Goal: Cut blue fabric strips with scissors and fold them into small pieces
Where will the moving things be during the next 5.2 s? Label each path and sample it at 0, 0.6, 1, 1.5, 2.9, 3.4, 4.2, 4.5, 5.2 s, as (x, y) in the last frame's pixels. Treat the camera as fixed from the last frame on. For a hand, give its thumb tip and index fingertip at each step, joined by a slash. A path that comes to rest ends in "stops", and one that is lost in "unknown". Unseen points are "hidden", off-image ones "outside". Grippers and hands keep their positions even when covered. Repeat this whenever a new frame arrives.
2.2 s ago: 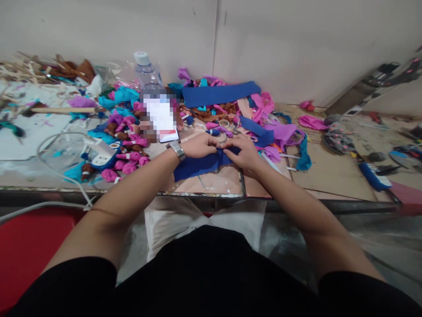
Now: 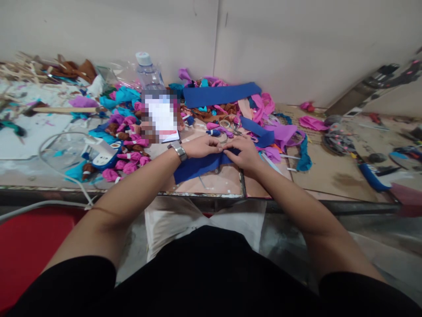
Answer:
dark blue fabric strip: (208, 163) (208, 163) (208, 162) (209, 162) (218, 159) (219, 158) (221, 157) stops
left hand: (223, 151)/(217, 155) (224, 150)/(216, 153) (224, 149)/(218, 154) (225, 149)/(220, 153) (226, 148)/(221, 151) stops

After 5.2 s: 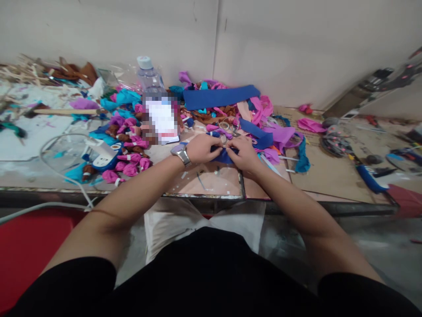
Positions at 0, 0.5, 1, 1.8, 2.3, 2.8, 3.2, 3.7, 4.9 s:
dark blue fabric strip: (223, 157) (222, 154) (219, 156) (218, 144) (222, 158) (210, 165) (210, 165) (209, 163) (207, 162)
left hand: (221, 150)/(221, 151) (216, 149)/(216, 149) (215, 148)/(215, 150) (202, 127)/(202, 129) (219, 152)/(219, 151) (222, 155)/(218, 158) (222, 156)/(213, 159) (221, 156)/(215, 159) (222, 151)/(217, 156)
right hand: (227, 149)/(227, 151) (229, 149)/(229, 150) (230, 150)/(230, 151) (236, 144)/(236, 145) (227, 152)/(227, 153) (224, 153)/(226, 155) (224, 154)/(223, 154) stops

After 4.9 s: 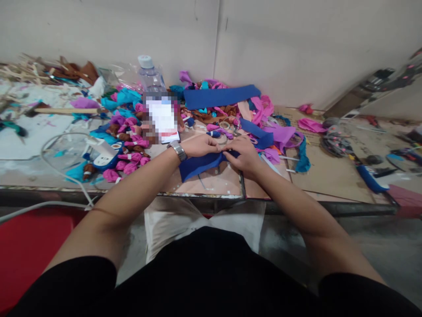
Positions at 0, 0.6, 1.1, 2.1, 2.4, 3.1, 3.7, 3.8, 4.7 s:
dark blue fabric strip: (208, 162) (208, 162) (210, 161) (222, 155) stops

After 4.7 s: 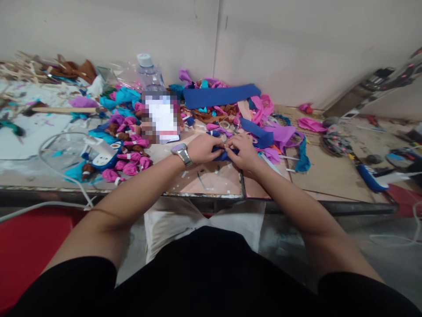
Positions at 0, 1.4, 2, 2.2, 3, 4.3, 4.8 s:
dark blue fabric strip: (223, 156) (222, 154) (211, 162) (211, 161) (210, 159) (216, 155) (220, 146)
left hand: (222, 151)/(222, 151) (215, 151)/(216, 151) (221, 154)/(216, 158) (219, 152)/(218, 155) (219, 147)/(218, 152) (218, 150)/(215, 152) (210, 136)/(209, 138)

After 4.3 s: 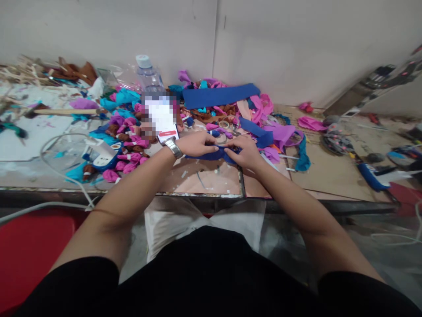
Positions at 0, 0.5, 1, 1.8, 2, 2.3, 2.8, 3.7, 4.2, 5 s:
dark blue fabric strip: (215, 155) (219, 146) (220, 150) (209, 164) (209, 164) (209, 164) (208, 162) (211, 160) (217, 157) (224, 158)
left hand: (217, 150)/(215, 152) (209, 136)/(208, 138) (211, 136)/(213, 137) (219, 155)/(212, 159) (219, 157)/(212, 160) (218, 157)/(214, 160) (220, 154)/(217, 158) (223, 150)/(213, 156) (223, 149)/(216, 154) (223, 150)/(219, 152)

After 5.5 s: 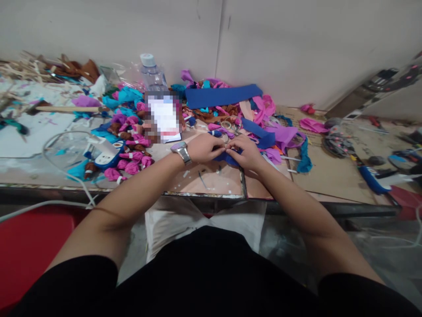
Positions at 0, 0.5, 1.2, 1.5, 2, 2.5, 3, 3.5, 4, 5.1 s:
dark blue fabric strip: (226, 158) (227, 159) (227, 156) (227, 157) (226, 158) (225, 154) (226, 136) (220, 130) (229, 144) (219, 158)
left hand: (225, 150)/(220, 154) (226, 152)/(223, 153) (227, 148)/(220, 154) (226, 151)/(221, 153) (226, 153)/(225, 154) (222, 151)/(218, 155) (214, 132)/(213, 137) (204, 116)/(205, 123) (218, 141)/(217, 141) (225, 152)/(215, 156)
right hand: (226, 151)/(227, 151) (227, 152)/(228, 153) (228, 148)/(228, 151) (228, 149)/(229, 151) (228, 152)/(230, 154) (226, 149)/(228, 151) (229, 143)/(236, 125) (228, 146)/(233, 126) (245, 133)/(251, 116) (227, 150)/(226, 149)

